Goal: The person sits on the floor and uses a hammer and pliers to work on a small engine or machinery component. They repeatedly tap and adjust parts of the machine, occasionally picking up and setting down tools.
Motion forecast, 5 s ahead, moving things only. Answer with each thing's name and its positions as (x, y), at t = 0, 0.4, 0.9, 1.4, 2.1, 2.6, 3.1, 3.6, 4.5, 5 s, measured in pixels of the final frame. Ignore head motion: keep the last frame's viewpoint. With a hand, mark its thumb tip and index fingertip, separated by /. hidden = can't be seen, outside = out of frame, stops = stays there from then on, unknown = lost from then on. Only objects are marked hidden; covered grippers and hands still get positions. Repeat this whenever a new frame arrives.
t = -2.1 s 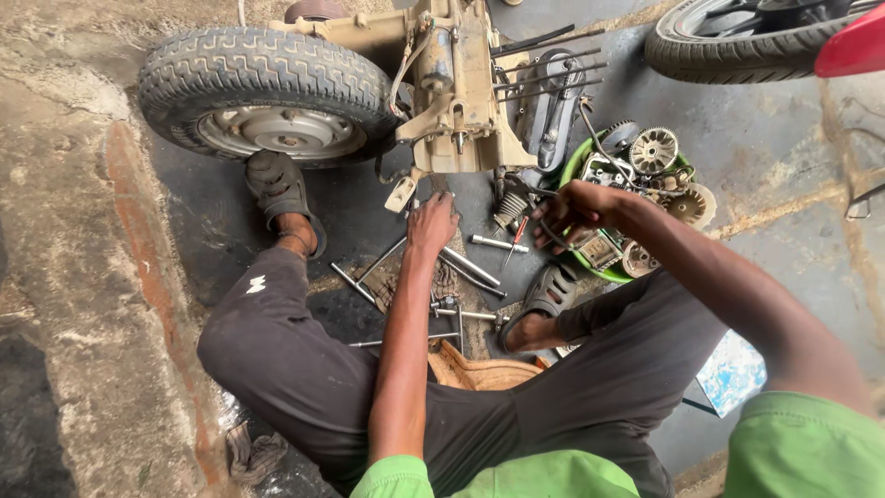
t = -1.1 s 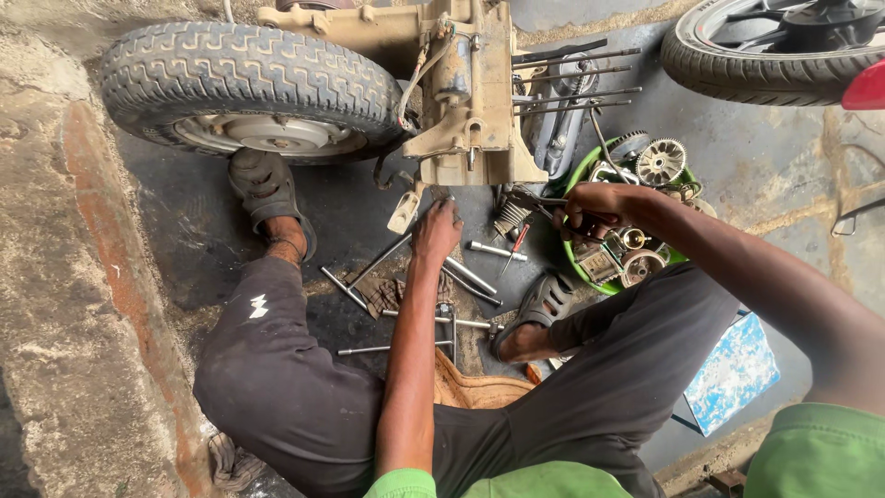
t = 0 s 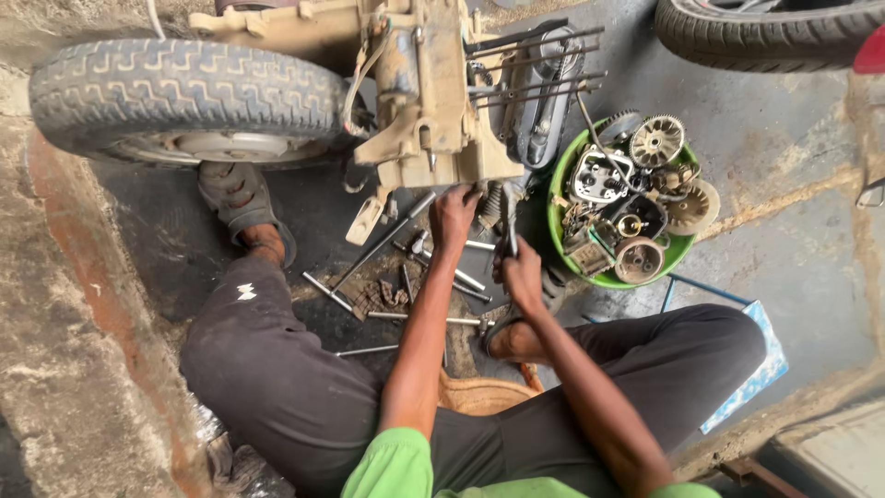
metal pliers: (510, 225) (498, 226) (509, 223) (530, 205) (522, 200) (520, 194) (513, 233) (523, 202) (529, 217) (519, 212)
right hand: (509, 260)/(499, 241) (503, 261)/(495, 249) (505, 255)/(503, 241) (564, 233)/(557, 212) (555, 218)/(558, 199) (551, 211)/(560, 199) (526, 251)/(520, 252) (548, 216)/(547, 212) (554, 246)/(544, 209) (550, 231)/(551, 216)

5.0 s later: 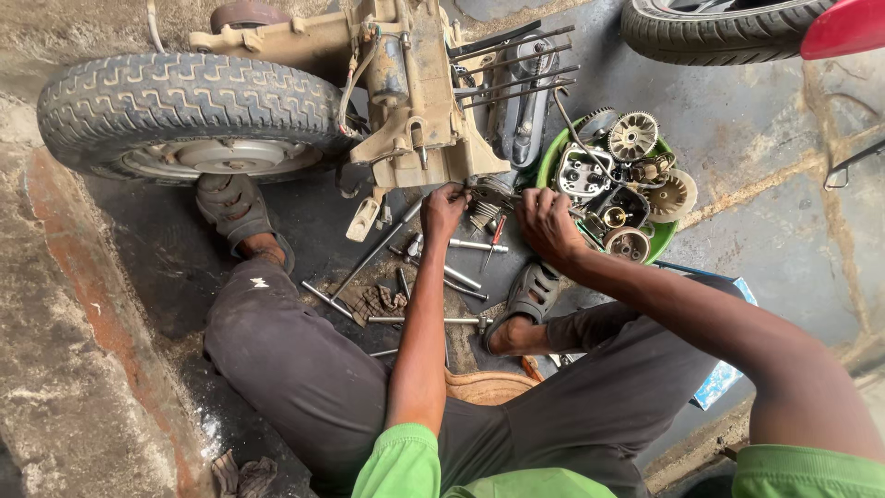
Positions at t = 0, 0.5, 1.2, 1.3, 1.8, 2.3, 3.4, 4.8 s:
metal pliers: (512, 198) (503, 229) (515, 207) (517, 214) (508, 213) (509, 212) (509, 205) (515, 232)
left hand: (469, 194)/(467, 193) (469, 196)/(468, 192) (470, 195)/(468, 192) (471, 195)/(469, 192) (470, 196)/(468, 193) (469, 198)/(469, 195) (470, 199)/(469, 195) (504, 210)/(507, 212)
right hand: (543, 213)/(543, 199) (511, 261)/(493, 247) (547, 235)/(525, 213) (538, 247)/(517, 234) (536, 253)/(521, 215) (539, 254)/(521, 217) (538, 226)/(544, 235) (509, 250)/(502, 235)

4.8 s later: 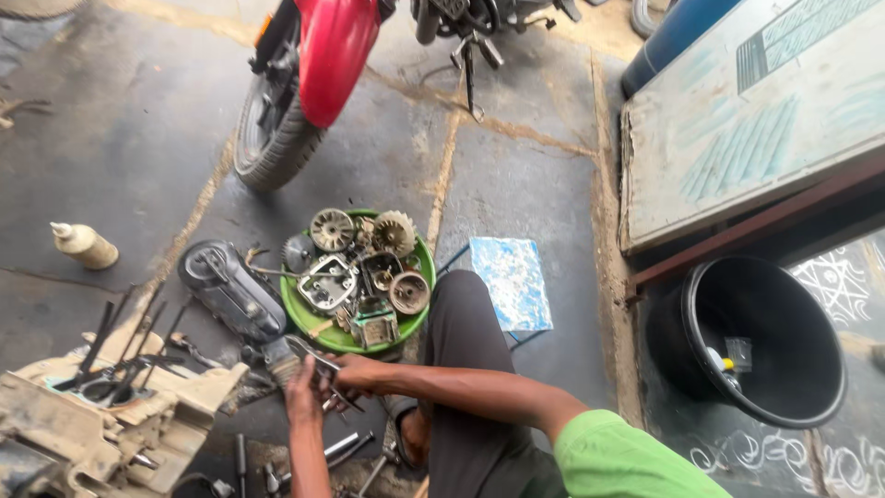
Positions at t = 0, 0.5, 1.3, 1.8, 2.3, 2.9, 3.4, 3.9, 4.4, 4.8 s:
metal pliers: (324, 368) (286, 399) (269, 402) (260, 397) (277, 390) (272, 389) (284, 384) (282, 380) (272, 391) (268, 391)
left hand: (308, 356)/(316, 351) (240, 399)/(252, 393) (259, 419)/(267, 417) (262, 418)/(272, 413) (250, 402)/(244, 398) (246, 379)/(238, 379) (247, 385)/(241, 382) (241, 389)/(238, 390) (248, 386)/(248, 384) (248, 386)/(247, 385)
right hand: (332, 387)/(319, 379) (320, 418)/(299, 421) (316, 405)/(287, 411) (301, 416)/(282, 406) (316, 406)/(303, 394) (296, 405)/(299, 400) (299, 397)/(297, 392) (308, 395)/(304, 389) (305, 403)/(294, 393) (295, 403)/(291, 398)

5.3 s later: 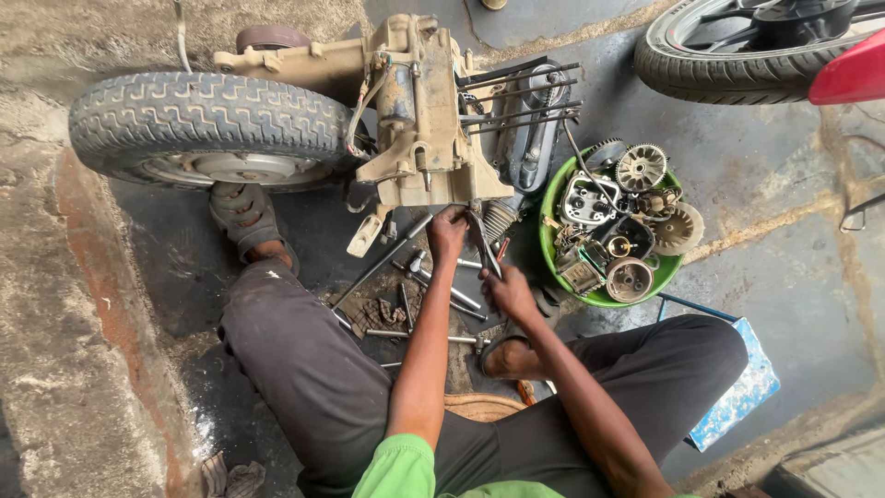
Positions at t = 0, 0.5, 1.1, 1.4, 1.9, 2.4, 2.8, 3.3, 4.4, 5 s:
metal pliers: (484, 243) (465, 257) (527, 236) (494, 244) (492, 240) (495, 240) (501, 241) (518, 232) (520, 214) (509, 243)
right hand: (483, 273)/(482, 282) (467, 276)/(466, 291) (510, 262)/(506, 267) (493, 265)/(500, 264) (499, 264)/(496, 266) (496, 266)/(495, 259) (500, 264)/(500, 259) (551, 267)/(537, 250) (557, 242)/(544, 227) (511, 282)/(504, 266)

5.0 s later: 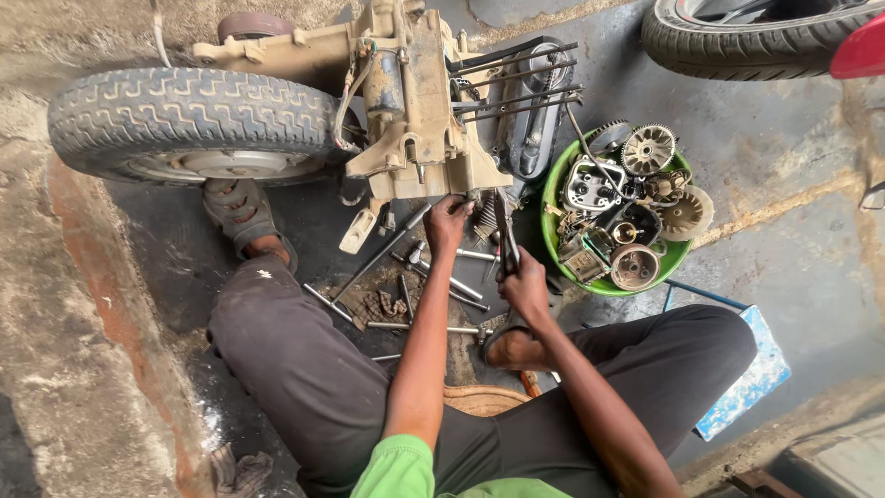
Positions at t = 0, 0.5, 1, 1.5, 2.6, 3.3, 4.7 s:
metal pliers: (506, 232) (496, 239) (512, 216) (507, 199) (514, 253) (503, 231) (498, 220)
right hand: (508, 273)/(501, 256) (507, 276)/(501, 265) (550, 253)/(529, 224) (551, 211)/(541, 206) (542, 285)/(510, 266) (511, 276)/(505, 265) (521, 270)/(521, 254)

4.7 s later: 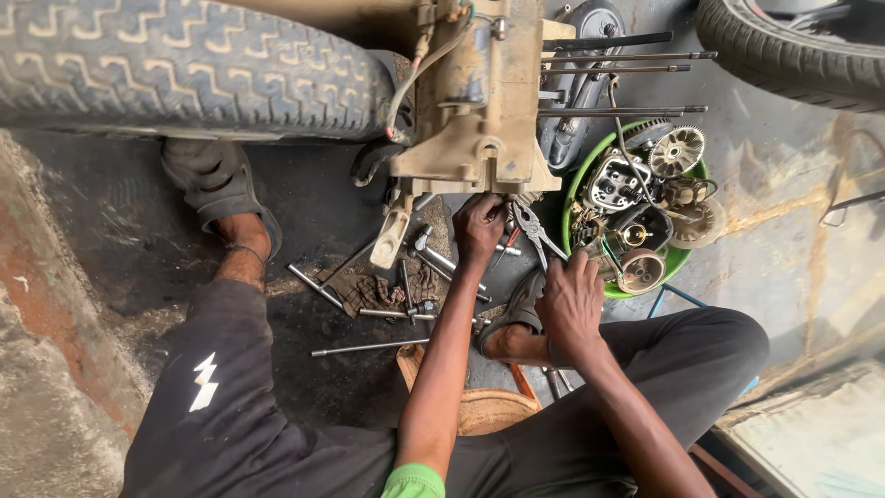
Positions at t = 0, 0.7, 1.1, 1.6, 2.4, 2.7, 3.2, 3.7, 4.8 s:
metal pliers: (535, 232) (534, 246) (554, 232) (538, 263) (557, 244) (557, 239) (557, 236) (556, 243) (545, 264)
left hand: (506, 205)/(503, 204) (496, 213)/(498, 210) (489, 213)/(492, 211) (485, 208)/(486, 206) (560, 244)/(561, 242) (553, 238)/(562, 240) (550, 236)/(551, 249) (541, 235)/(548, 247) (543, 244)/(549, 240)
right hand: (554, 296)/(557, 278) (543, 311)/(543, 294) (581, 269)/(583, 265) (529, 322)/(528, 312) (578, 291)/(585, 264) (572, 279)/(579, 255) (574, 276)/(580, 245) (579, 277)/(587, 243) (552, 317)/(577, 282)

